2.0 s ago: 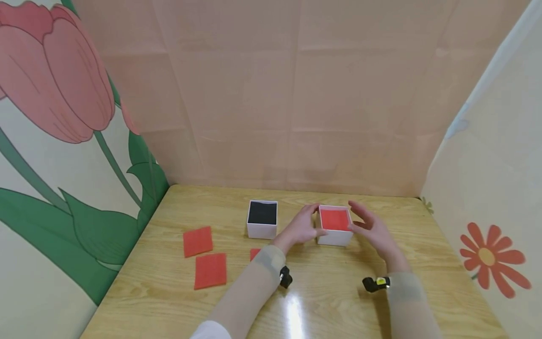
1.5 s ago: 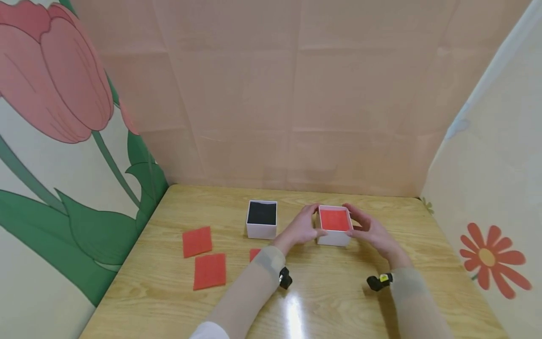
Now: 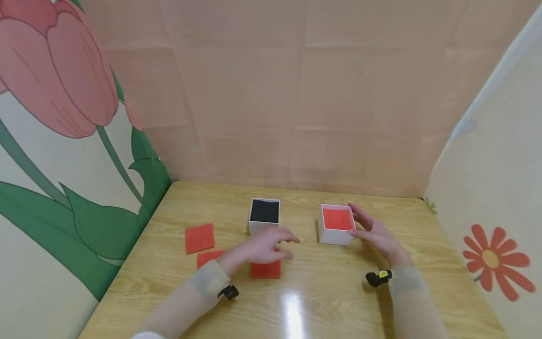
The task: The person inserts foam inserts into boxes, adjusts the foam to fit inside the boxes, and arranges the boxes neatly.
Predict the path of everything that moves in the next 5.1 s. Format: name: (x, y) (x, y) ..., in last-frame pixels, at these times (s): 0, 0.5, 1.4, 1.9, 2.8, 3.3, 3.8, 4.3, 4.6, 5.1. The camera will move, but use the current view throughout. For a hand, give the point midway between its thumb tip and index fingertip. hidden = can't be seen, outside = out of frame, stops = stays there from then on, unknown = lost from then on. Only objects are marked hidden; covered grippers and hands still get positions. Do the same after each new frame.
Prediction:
red foam square: (266, 268) (266, 268) (267, 263) (267, 262) (270, 261) (280, 261) (301, 254) (319, 235) (327, 226) (330, 220)
left hand: (306, 249) (284, 259) (278, 264) (279, 263) (282, 262) (292, 261) (314, 254) (331, 237) (339, 229) (343, 223)

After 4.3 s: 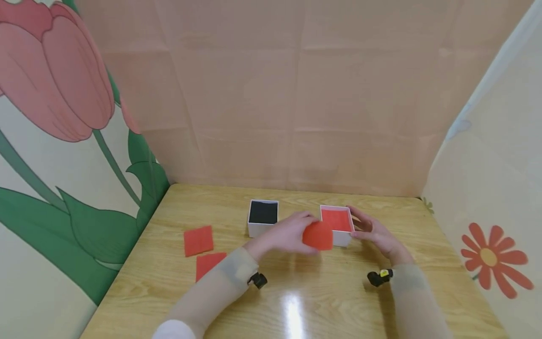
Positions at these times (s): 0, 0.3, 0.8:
red foam square: (318, 235) (325, 227) (328, 221)
left hand: (330, 237) (337, 229) (342, 223)

